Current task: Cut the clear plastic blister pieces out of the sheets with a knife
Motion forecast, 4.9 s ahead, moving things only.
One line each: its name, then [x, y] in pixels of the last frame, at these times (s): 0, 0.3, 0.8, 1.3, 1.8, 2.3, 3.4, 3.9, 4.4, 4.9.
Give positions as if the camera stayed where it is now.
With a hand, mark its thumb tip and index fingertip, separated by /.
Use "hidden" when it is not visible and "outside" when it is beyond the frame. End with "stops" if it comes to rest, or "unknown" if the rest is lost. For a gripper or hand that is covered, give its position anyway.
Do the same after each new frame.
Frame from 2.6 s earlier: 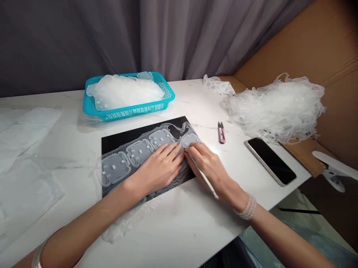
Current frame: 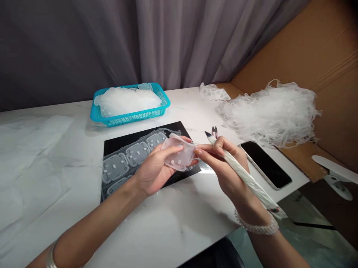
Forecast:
white craft knife: [245, 176] [246, 169] [227, 174] [225, 177] [226, 180] [226, 166] [248, 171] [209, 147] [218, 132] [192, 161]
left hand: [185, 145]/[189, 142] [178, 142]/[189, 138] [169, 150]/[182, 145] [168, 148]/[179, 142] [168, 148]/[178, 142] [157, 143]/[180, 144] [146, 117]/[141, 94] [170, 182]/[179, 164] [170, 171]/[176, 157] [166, 174]/[173, 162]
right hand: [198, 149]/[222, 158] [200, 149]/[223, 155] [189, 157]/[210, 159] [188, 157]/[210, 162] [195, 152]/[212, 161] [194, 150]/[211, 155] [220, 143]/[213, 145] [189, 134]/[188, 131] [194, 122]/[197, 123] [168, 157]/[169, 161]

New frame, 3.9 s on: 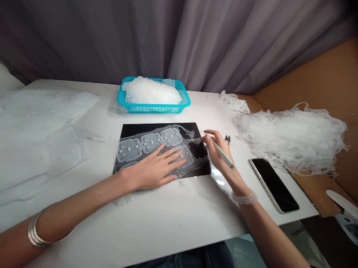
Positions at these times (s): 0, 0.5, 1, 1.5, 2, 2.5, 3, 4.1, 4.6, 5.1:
white craft knife: [222, 153] [235, 140] [204, 162] [196, 176] [191, 174] [229, 154] [248, 143] [223, 146] [223, 148] [226, 148]
clear plastic blister sheet: [157, 152] [159, 148] [154, 148] [155, 148] [157, 147] [158, 147] [157, 150] [164, 156] [158, 162] [158, 162]
clear plastic blister piece: [183, 156] [183, 156] [183, 156] [183, 156] [176, 143] [196, 136] [204, 132] [166, 135] [176, 142] [177, 140]
left hand: [178, 176]/[190, 162] [180, 166]/[187, 154] [175, 168]/[183, 158] [174, 167]/[178, 156] [173, 169]/[178, 156] [172, 168]/[179, 155] [182, 144]/[186, 142] [171, 132]/[173, 129] [171, 133]/[182, 133] [170, 130]/[179, 131]
right hand: [205, 135]/[203, 133] [213, 125]/[215, 127] [180, 152]/[180, 156] [181, 156]/[180, 162] [179, 155]/[176, 152] [210, 138]/[203, 135] [223, 126]/[215, 121] [205, 138]/[214, 141] [190, 140]/[206, 143] [193, 139]/[209, 142]

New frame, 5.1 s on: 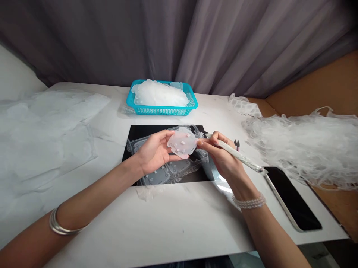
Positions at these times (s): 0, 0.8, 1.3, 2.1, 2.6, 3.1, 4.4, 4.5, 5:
white craft knife: [235, 153] [215, 172] [252, 156] [198, 148] [190, 146] [185, 150] [252, 138] [232, 152] [240, 148]
clear plastic blister sheet: [162, 164] [162, 164] [162, 164] [162, 156] [158, 157] [158, 159] [157, 165] stops
clear plastic blister piece: [182, 142] [177, 138] [173, 127] hidden hidden hidden hidden hidden hidden
clear plastic blister piece: [182, 134] [182, 134] [182, 134] [182, 134] [182, 134] [182, 134] [207, 129] [189, 140] [176, 147]
left hand: [176, 132]/[185, 133] [171, 128]/[183, 133] [169, 119]/[175, 113] [169, 149]/[174, 138] stops
right hand: [199, 142]/[216, 146] [193, 148]/[207, 159] [237, 127]/[222, 128] [180, 139]/[178, 143] [175, 138]/[173, 142] [174, 140]/[173, 143] [222, 122]/[219, 114] [212, 124]/[196, 122] [219, 126]/[217, 142]

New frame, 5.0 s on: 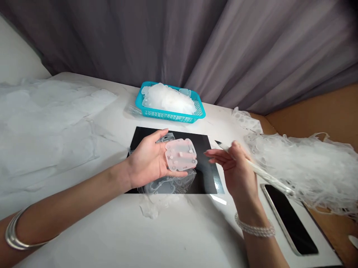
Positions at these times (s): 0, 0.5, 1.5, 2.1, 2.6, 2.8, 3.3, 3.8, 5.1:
white craft knife: [255, 167] [238, 173] [232, 173] [192, 205] [254, 152] [251, 155] [228, 187] [212, 196] [245, 175]
clear plastic blister sheet: [166, 176] [166, 176] [166, 176] [168, 163] [179, 162] [184, 163] [178, 159] [174, 159] [173, 158]
clear plastic blister piece: [181, 155] [181, 160] [174, 105] hidden hidden hidden hidden hidden hidden
clear plastic blister piece: [183, 170] [183, 170] [183, 170] [183, 170] [183, 170] [183, 170] [183, 170] [183, 170] [211, 151]
left hand: [171, 129]/[191, 143] [174, 134]/[193, 149] [173, 103]/[177, 100] [160, 156]/[158, 155] [218, 113]/[217, 114] [224, 125]/[228, 117] [179, 186]/[187, 173] stops
right hand: [234, 142]/[229, 158] [200, 158]/[217, 166] [208, 151]/[219, 163] [184, 181]/[183, 194] [232, 142]/[243, 147] [242, 141]/[244, 149] [205, 169]/[201, 169] [192, 175]/[190, 179] [229, 154]/[223, 148]

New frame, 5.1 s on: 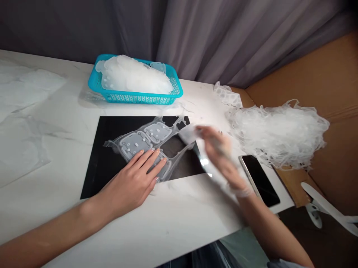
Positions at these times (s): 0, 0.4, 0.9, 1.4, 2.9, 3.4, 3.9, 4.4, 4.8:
white craft knife: [223, 152] [286, 142] [251, 176] [229, 157] [225, 160] [200, 173] [211, 132] [230, 132] [200, 163]
clear plastic blister sheet: [148, 147] [147, 147] [136, 142] [136, 142] [136, 142] [150, 152] [151, 149] [156, 151] [155, 151]
clear plastic blister piece: [189, 133] [230, 129] [166, 154] [167, 156] [151, 132] hidden hidden hidden hidden
left hand: [156, 176]/[166, 160] [156, 170]/[166, 161] [138, 145]/[164, 141] [133, 146]/[162, 143] [142, 123]/[150, 125] [153, 132]/[153, 115] [174, 101]/[175, 102] [164, 130]/[172, 124] [147, 154]/[152, 137]
right hand: [207, 134]/[201, 128] [253, 127]/[254, 117] [249, 139]/[190, 140] [196, 135]/[202, 147] [188, 139]/[199, 151] [180, 152]/[191, 158] [193, 123]/[202, 125] [223, 118]/[223, 121] [190, 139]/[187, 142]

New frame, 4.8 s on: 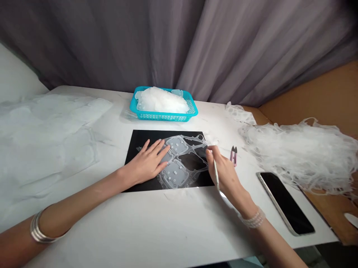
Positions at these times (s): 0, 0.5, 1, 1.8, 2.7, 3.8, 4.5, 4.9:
white craft knife: [216, 173] [199, 163] [190, 166] [180, 182] [256, 143] [233, 162] [243, 162] [236, 162]
clear plastic blister sheet: [175, 159] [173, 161] [171, 161] [171, 158] [178, 168] stops
clear plastic blister piece: [177, 145] [177, 145] [177, 145] [174, 145] [212, 136] [173, 156] [163, 149] [189, 160]
left hand: [167, 162]/[172, 148] [171, 172]/[173, 157] [170, 172]/[171, 158] [168, 173]/[169, 157] [175, 143]/[171, 153] [165, 131]/[189, 143] [167, 146]/[174, 143] [179, 165]/[193, 136]
right hand: [206, 150]/[203, 154] [179, 151]/[179, 149] [172, 157]/[169, 158] [168, 161]/[163, 154] [233, 130]/[231, 123] [195, 149]/[210, 157] [206, 143]/[219, 154] [204, 151]/[216, 155]

